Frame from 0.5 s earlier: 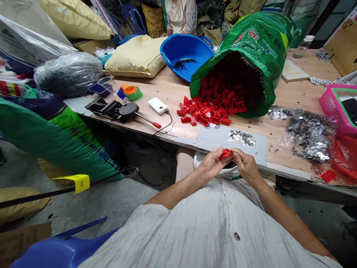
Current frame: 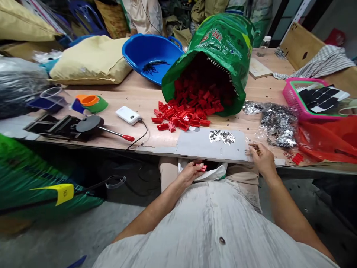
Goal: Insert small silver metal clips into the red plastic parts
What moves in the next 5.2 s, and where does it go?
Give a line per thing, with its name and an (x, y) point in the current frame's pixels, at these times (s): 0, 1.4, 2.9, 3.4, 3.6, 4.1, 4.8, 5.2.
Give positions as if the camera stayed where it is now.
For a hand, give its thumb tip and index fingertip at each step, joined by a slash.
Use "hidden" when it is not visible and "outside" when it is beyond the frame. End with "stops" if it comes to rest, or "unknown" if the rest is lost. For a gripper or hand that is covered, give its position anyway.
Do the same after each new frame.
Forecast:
red plastic part: hidden (185, 135) (207, 158) (206, 159) (207, 159) (211, 164) (213, 167) (210, 163)
small yellow-handled pick tool: (256, 148) (263, 146) (220, 158) (223, 152) (225, 151) (222, 153) (225, 160) (225, 159)
left hand: (205, 164)/(202, 163) (191, 140)/(186, 130) (210, 158)/(211, 154) (212, 160)/(210, 154) (213, 160)/(211, 155) (215, 163)/(215, 160) (221, 170)/(216, 163) (216, 170)/(212, 161)
right hand: (250, 148)/(248, 146) (256, 145)/(258, 142) (215, 158)/(213, 158) (219, 154)/(214, 153) (217, 154)/(218, 155) (213, 159)/(220, 157) (218, 164)/(218, 160) (218, 161)/(216, 156)

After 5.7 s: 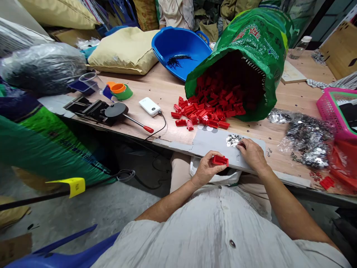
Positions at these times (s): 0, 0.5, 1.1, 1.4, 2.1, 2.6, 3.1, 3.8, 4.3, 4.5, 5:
red plastic part: (220, 161) (221, 158) (225, 159) (223, 156) (220, 154) (220, 154) (218, 155) (224, 162) (225, 168) (216, 171) hidden
small yellow-handled pick tool: (242, 162) (241, 156) (241, 156) (240, 156) (232, 160) (229, 160) (232, 158) hidden hidden hidden (277, 153)
left hand: (227, 168)/(222, 158) (227, 163)/(226, 152) (230, 167)/(230, 151) (228, 165)/(226, 149) (224, 160)/(227, 149) (224, 160)/(227, 152) (225, 162)/(224, 154) (223, 154)/(222, 159) (226, 162)/(219, 166) (225, 170)/(218, 169) (225, 177)/(225, 170)
right hand: (239, 146)/(238, 147) (231, 157)/(234, 152) (232, 159)/(234, 155) (235, 158)/(232, 155) (231, 161)/(226, 159) (230, 161)/(226, 160) (232, 160)/(228, 157) (231, 168)/(225, 157) (238, 164)/(230, 159) (255, 161)/(251, 156) (272, 153)/(272, 152)

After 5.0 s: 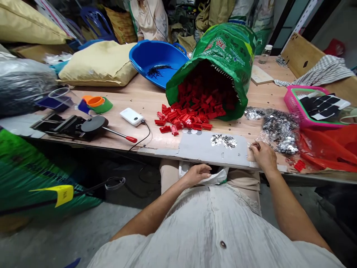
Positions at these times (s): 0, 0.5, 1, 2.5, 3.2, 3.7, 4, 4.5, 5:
red plastic part: (206, 127) (207, 127) (214, 130) (214, 158) (219, 164) (215, 168) (214, 170) (206, 161) (201, 157)
small yellow-handled pick tool: (257, 147) (257, 148) (261, 149) (232, 158) (231, 157) (227, 161) (224, 160) hidden hidden
left hand: (212, 176)/(212, 170) (204, 132)/(205, 123) (211, 134)/(214, 130) (218, 158)/(216, 157) (222, 165)/(220, 164) (218, 170)/(216, 167) (213, 172)/(211, 168) (207, 166)/(202, 157) (200, 158)/(201, 149)
right hand: (252, 147)/(253, 146) (252, 146)/(254, 146) (254, 146)/(257, 144) (223, 156)/(219, 154) (221, 161)/(227, 160) (221, 166)/(222, 162) (219, 168)/(218, 163) (223, 143)/(223, 145) (223, 142)/(222, 142)

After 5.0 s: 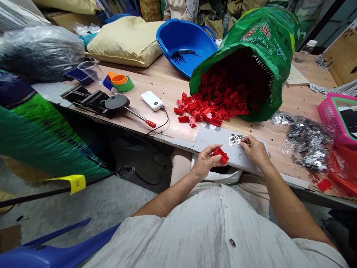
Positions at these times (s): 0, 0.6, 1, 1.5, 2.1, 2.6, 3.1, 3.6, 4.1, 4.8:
red plastic part: (221, 156) (226, 155) (226, 155) (225, 154) (223, 153) (223, 153) (222, 153) (225, 157) (230, 161) hidden
small yellow-handled pick tool: hidden (241, 157) (242, 156) (238, 155) (234, 159) (231, 159) (229, 158) hidden hidden (278, 160)
left hand: (222, 156)/(222, 147) (228, 158)/(230, 149) (227, 156)/(229, 146) (230, 161)/(227, 150) (226, 159)/(230, 151) (226, 159)/(229, 152) (226, 159)/(228, 152) (228, 154)/(223, 156) (228, 154)/(228, 159) (216, 165)/(212, 163)
right hand: (242, 143)/(242, 143) (230, 160)/(232, 157) (233, 158)/(235, 156) (236, 157)/(231, 155) (232, 160)/(228, 159) (232, 160)/(228, 160) (230, 159)/(228, 160) (234, 164)/(229, 154) (238, 162)/(230, 159) (272, 159)/(271, 157)

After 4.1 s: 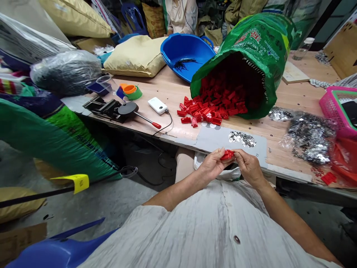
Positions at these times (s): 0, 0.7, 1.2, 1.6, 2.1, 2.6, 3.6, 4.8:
red plastic part: (194, 122) (194, 122) (194, 122) (193, 123) (199, 130) (220, 146) (223, 147) (227, 161)
small yellow-handled pick tool: hidden (278, 154) (277, 153) (278, 153) (279, 155) (247, 152) (248, 145) (241, 155)
small silver metal clip: hidden hidden hidden hidden (267, 149) (232, 147) (232, 141) hidden
left hand: (225, 148)/(225, 152) (217, 161)/(214, 159) (207, 137)/(205, 131) (200, 126)/(196, 120) (200, 130)/(197, 121) (225, 150)/(222, 142) (230, 153)/(228, 144) (232, 166)/(232, 159)
right hand: (235, 155)/(229, 153) (272, 153)/(271, 152) (270, 152)/(271, 153) (270, 152)/(272, 153) (269, 151)/(271, 150) (237, 149)/(236, 149) (237, 146)/(233, 144) (234, 159)/(233, 156)

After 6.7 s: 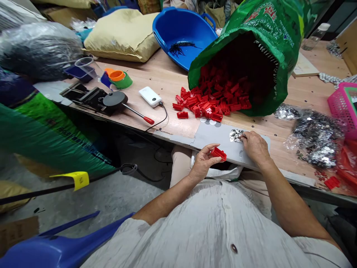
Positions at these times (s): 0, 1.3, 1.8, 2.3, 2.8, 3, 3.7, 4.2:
red plastic part: (219, 155) (223, 151) (223, 148) (225, 148) (225, 148) (225, 149) (226, 158) (227, 162)
small yellow-handled pick tool: hidden hidden (240, 154) (234, 155) (231, 154) (231, 155) hidden hidden
left hand: (222, 159)/(218, 146) (226, 154)/(227, 142) (229, 156)/(230, 144) (230, 155)/(233, 146) (228, 154)/(232, 147) (229, 156)/(232, 148) (226, 152)/(222, 156) (226, 156)/(223, 160)
right hand: (242, 138)/(241, 139) (232, 160)/(228, 159) (238, 156)/(233, 150) (235, 156)/(230, 154) (233, 155)/(229, 155) (233, 155)/(229, 154) (234, 165)/(227, 154) (235, 162)/(226, 159)

